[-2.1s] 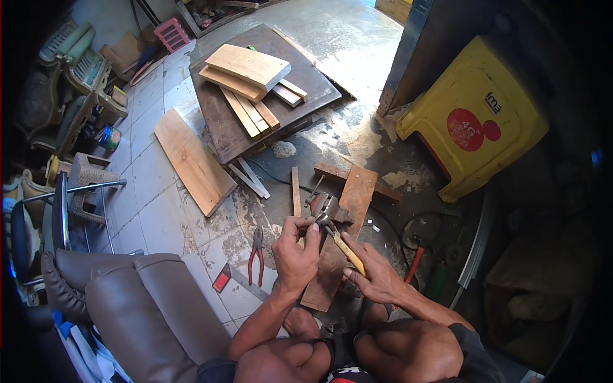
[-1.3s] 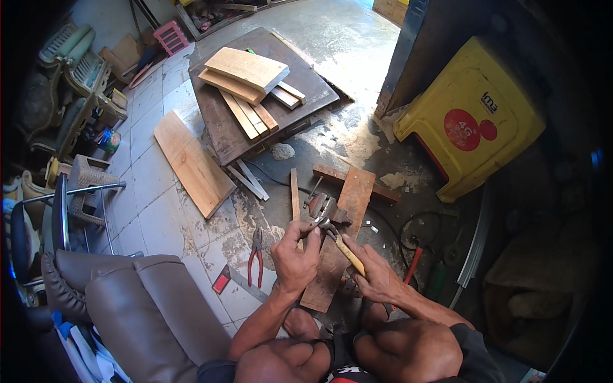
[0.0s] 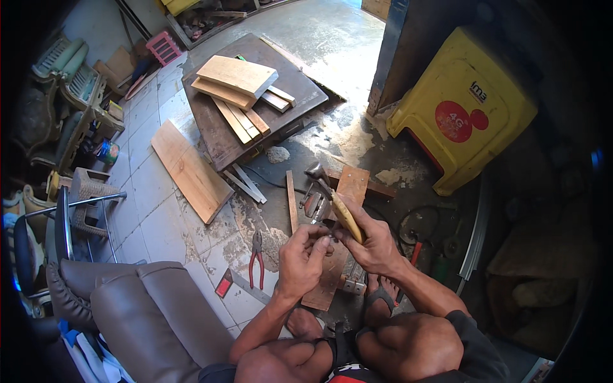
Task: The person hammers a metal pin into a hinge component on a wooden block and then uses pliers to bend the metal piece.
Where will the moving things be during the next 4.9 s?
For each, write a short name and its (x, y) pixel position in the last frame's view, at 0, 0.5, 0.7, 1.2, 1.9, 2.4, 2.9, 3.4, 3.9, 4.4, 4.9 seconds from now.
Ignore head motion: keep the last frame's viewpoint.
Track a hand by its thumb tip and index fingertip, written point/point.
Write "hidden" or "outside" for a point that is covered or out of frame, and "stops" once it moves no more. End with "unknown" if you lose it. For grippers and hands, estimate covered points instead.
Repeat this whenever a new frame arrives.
yellow-handled pincers: (341, 208) (344, 202) (358, 208) (336, 247) (335, 250) (338, 253) (335, 249) (334, 250) (336, 251) (337, 250) (337, 241)
small metal hinge with pin: (328, 236) (331, 241) (305, 223) (300, 220) (302, 225) (308, 226) (301, 224) (306, 224) (307, 228) (299, 232) (298, 234)
left hand: (326, 238)/(325, 231) (328, 246)/(329, 241) (301, 232)/(298, 225) (292, 231)/(291, 221) (292, 237)/(297, 221) (295, 243)/(302, 224) (299, 232)/(295, 223) (300, 236)/(299, 223) (299, 233)/(300, 228) (294, 235)/(292, 223) (294, 240)/(292, 231)
right hand: (340, 237)/(341, 192) (340, 235)/(344, 191) (346, 244)/(348, 209) (336, 273)/(329, 248) (334, 272)/(329, 261) (338, 276)/(332, 246) (336, 273)/(330, 236) (335, 274)/(329, 240) (340, 274)/(334, 236) (351, 272)/(334, 235) (359, 254)/(328, 230)

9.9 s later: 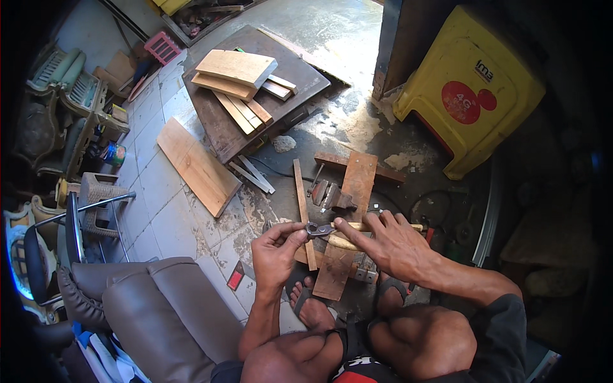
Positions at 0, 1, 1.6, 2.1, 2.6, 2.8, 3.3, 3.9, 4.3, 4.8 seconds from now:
small metal hinge with pin: (306, 230) (303, 227) (298, 223) (304, 226) (307, 228) (307, 226) (307, 225) (312, 225) (296, 224) (289, 230)
left hand: (303, 232)/(301, 225) (297, 228)/(296, 220) (290, 226)/(291, 219) (299, 228)/(298, 221) (304, 228)/(304, 221) (303, 226)/(302, 220) (302, 227)/(300, 220) (306, 227)/(305, 221) (289, 225)/(290, 217) (286, 232)/(288, 225)
right hand: (373, 244)/(339, 221) (374, 244)/(340, 222) (382, 246)/(344, 220) (377, 248)/(341, 220) (377, 246)/(341, 221) (375, 248)/(340, 220) (376, 249)/(339, 220) (376, 251)/(343, 221) (370, 247)/(351, 214) (360, 236)/(348, 217)

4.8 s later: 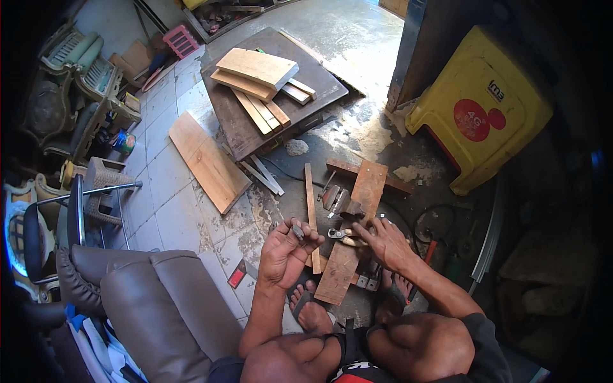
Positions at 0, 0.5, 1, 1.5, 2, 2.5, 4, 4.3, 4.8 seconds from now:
yellow-handled pincers: (360, 239) (399, 240) (399, 240) (399, 240) hidden hidden (377, 240) (365, 233) (360, 238)
small metal hinge with pin: (298, 232) (320, 239) (332, 231) (332, 228) (336, 227) (336, 231) (326, 227) stops
left hand: (295, 233)/(297, 226) (318, 236)/(322, 226) (324, 235)/(324, 230) (326, 234)/(324, 228) (328, 238)/(327, 228) (332, 240)/(329, 229) (319, 229)/(319, 222) stops
right hand: (364, 244)/(354, 224) (325, 246)/(324, 227) (338, 239)/(342, 226) (338, 238)/(338, 224) (346, 236)/(342, 219) (346, 232)/(340, 220) (403, 257)/(398, 246) (396, 256)/(371, 232) (390, 259)/(364, 237)

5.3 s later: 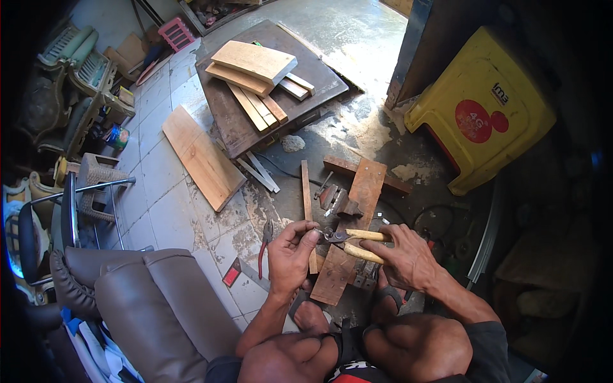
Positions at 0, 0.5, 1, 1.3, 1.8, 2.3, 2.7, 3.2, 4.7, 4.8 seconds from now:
small metal hinge with pin: (321, 233) (320, 234) (321, 236) (321, 234) (322, 234) (324, 237) (320, 235) (322, 237) (315, 231) (304, 222)
left hand: (315, 233)/(314, 226) (316, 234)/(315, 226) (316, 234)/(315, 227) (315, 234)/(314, 227) (316, 233)/(315, 226) (318, 237)/(318, 229) (313, 236)/(313, 228) (316, 237)/(317, 228) (306, 232)/(304, 225) (298, 228)/(296, 222)
right hand: (385, 263)/(365, 244) (388, 261)/(366, 244) (385, 265)/(363, 247) (385, 266)/(362, 245) (383, 265)/(362, 247) (383, 271)/(364, 256) (382, 265)/(360, 247) (380, 274)/(362, 258) (378, 275)/(354, 249) (376, 280)/(357, 253)

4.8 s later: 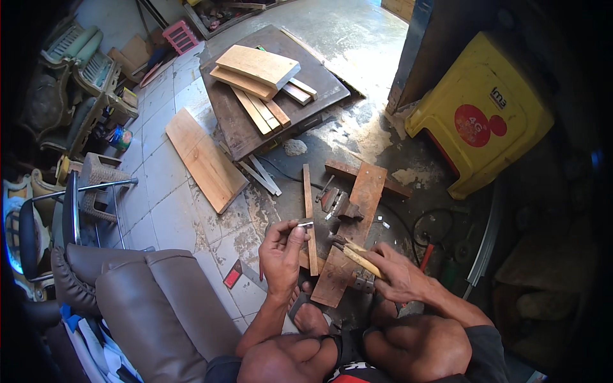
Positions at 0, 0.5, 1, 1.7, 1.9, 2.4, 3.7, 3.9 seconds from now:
yellow-handled pincers: (361, 257) (342, 252) (342, 255) (344, 257) (342, 258) (353, 209) (360, 242) (358, 239)
small metal hinge with pin: (306, 224) (305, 220) (305, 222) (311, 226) (308, 228) (336, 237) (323, 225) (320, 222)
left hand: (300, 230)/(297, 224) (300, 233)/(294, 226) (300, 233)/(295, 230) (303, 235)/(300, 234) (300, 236)/(295, 234) (324, 240)/(326, 233) (315, 227)/(320, 219) (314, 226)/(317, 218)
right hand: (376, 281)/(357, 255) (343, 279)/(338, 264) (342, 280)/(340, 270) (343, 283)/(346, 274) (345, 283)/(347, 275) (346, 241)/(347, 231) (361, 261)/(357, 239) (358, 260)/(354, 237)

